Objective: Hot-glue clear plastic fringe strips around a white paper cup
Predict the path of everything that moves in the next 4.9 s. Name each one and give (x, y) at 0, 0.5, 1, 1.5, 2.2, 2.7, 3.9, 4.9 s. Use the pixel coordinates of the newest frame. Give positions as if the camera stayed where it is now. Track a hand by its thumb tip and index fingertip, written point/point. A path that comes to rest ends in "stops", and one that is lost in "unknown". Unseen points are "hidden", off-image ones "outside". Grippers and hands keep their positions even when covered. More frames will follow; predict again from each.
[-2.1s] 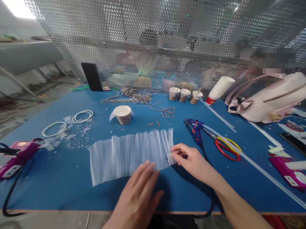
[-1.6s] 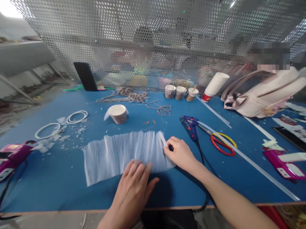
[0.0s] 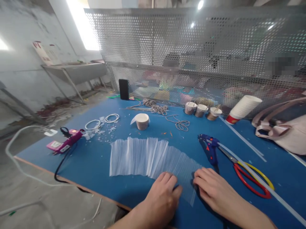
white paper cup wrapped in fringe: (142, 121) (142, 121) (150, 124) (151, 125) (153, 125) (157, 127) (152, 123) (153, 125)
left hand: (175, 193)/(178, 196) (194, 202)/(183, 190) (198, 188)/(190, 183) (194, 188)/(188, 183) (193, 191)/(187, 185) (183, 190)/(185, 185) (151, 127)/(155, 124) (151, 128)/(154, 129)
right hand: (201, 183)/(196, 189) (147, 126)/(150, 113) (156, 127)/(147, 114) (156, 124)/(158, 126) (151, 130)/(156, 113) (161, 131)/(155, 115) unknown

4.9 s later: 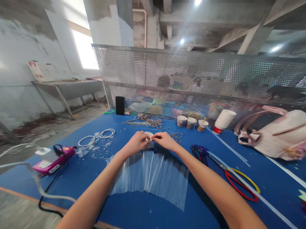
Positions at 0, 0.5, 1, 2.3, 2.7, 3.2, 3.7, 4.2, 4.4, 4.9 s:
red and yellow handled scissors: (230, 174) (230, 174) (230, 174) hidden hidden (228, 216) (229, 217) outside outside outside
left hand: (148, 142)/(150, 142) (144, 138)/(149, 138) (160, 194)/(164, 197) (164, 207)/(172, 207) (184, 217)/(187, 212) (181, 219)/(186, 214) outside (184, 211)/(189, 216) (191, 220)/(189, 219) (191, 221)/(185, 214)
right hand: (150, 138)/(149, 136) (161, 141)/(158, 143) (188, 196)/(188, 207) unknown

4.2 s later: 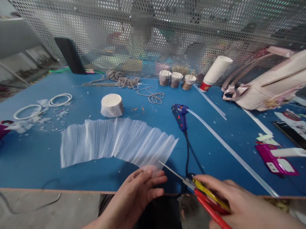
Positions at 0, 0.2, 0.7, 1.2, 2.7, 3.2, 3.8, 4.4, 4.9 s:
red and yellow handled scissors: (198, 191) (200, 198) (203, 199) (197, 192) (198, 195) (199, 198) (208, 191) stops
left hand: (151, 168)/(157, 169) (157, 173)/(157, 171) (158, 173)/(155, 168) (161, 171)/(158, 164) (163, 169)/(162, 168) (166, 166)/(166, 178) (165, 167)/(166, 171) (163, 169)/(164, 165) (162, 169)/(163, 165)
right hand: (211, 221)/(191, 180) (212, 228)/(192, 183) (212, 228)/(188, 196) (202, 219)/(187, 190) (203, 221)/(185, 192) (204, 228)/(187, 190) (207, 214)/(193, 187) (211, 208)/(192, 185) (211, 214)/(192, 186)

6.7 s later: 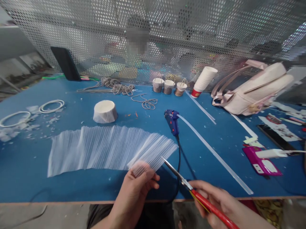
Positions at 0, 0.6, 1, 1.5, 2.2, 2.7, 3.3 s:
red and yellow handled scissors: (194, 191) (190, 187) (190, 188) (191, 187) (183, 193) (182, 191) (184, 191)
left hand: (156, 169)/(152, 171) (151, 167)/(148, 159) (152, 165)/(148, 157) (147, 165)/(150, 165) (153, 167)/(150, 163) (154, 167)/(151, 163) (154, 168)/(147, 155)
right hand: (197, 216)/(183, 190) (191, 206)/(179, 186) (191, 208)/(180, 189) (190, 208)/(180, 187) (185, 216)/(176, 194) (182, 214)/(176, 197) (184, 209)/(177, 194)

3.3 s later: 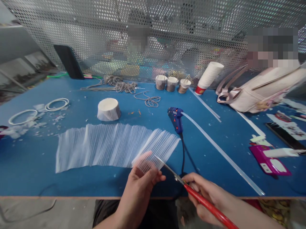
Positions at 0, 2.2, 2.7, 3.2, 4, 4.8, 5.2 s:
translucent pleated plastic strip: (115, 146) (118, 152) (115, 157) (117, 155) stops
red and yellow handled scissors: (188, 188) hidden (174, 208) (178, 214) (186, 228) (184, 228) (184, 225)
left hand: (158, 166)/(151, 153) (59, 146)/(75, 143) (91, 187)/(95, 188) (136, 199)/(139, 201) (144, 205)/(143, 209) (151, 213)/(147, 197) (151, 214)/(147, 196)

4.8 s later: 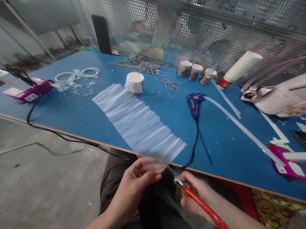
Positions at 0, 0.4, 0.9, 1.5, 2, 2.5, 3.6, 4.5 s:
red and yellow handled scissors: (185, 190) (186, 188) (186, 187) (186, 187) (186, 187) (181, 183) (180, 182) (177, 174)
left hand: (159, 171)/(156, 161) (160, 172)/(155, 161) (159, 170)/(155, 161) (159, 171)/(155, 161) (154, 161)/(154, 164) (157, 165)/(158, 170) (160, 167)/(159, 173) (163, 173)/(161, 180)
right hand: (177, 202)/(180, 193) (176, 199)/(178, 190) (178, 197)/(178, 189) (175, 193)/(179, 191) (176, 194)/(179, 191) (171, 192)/(174, 186) (168, 185)/(176, 189) (165, 177)/(173, 181)

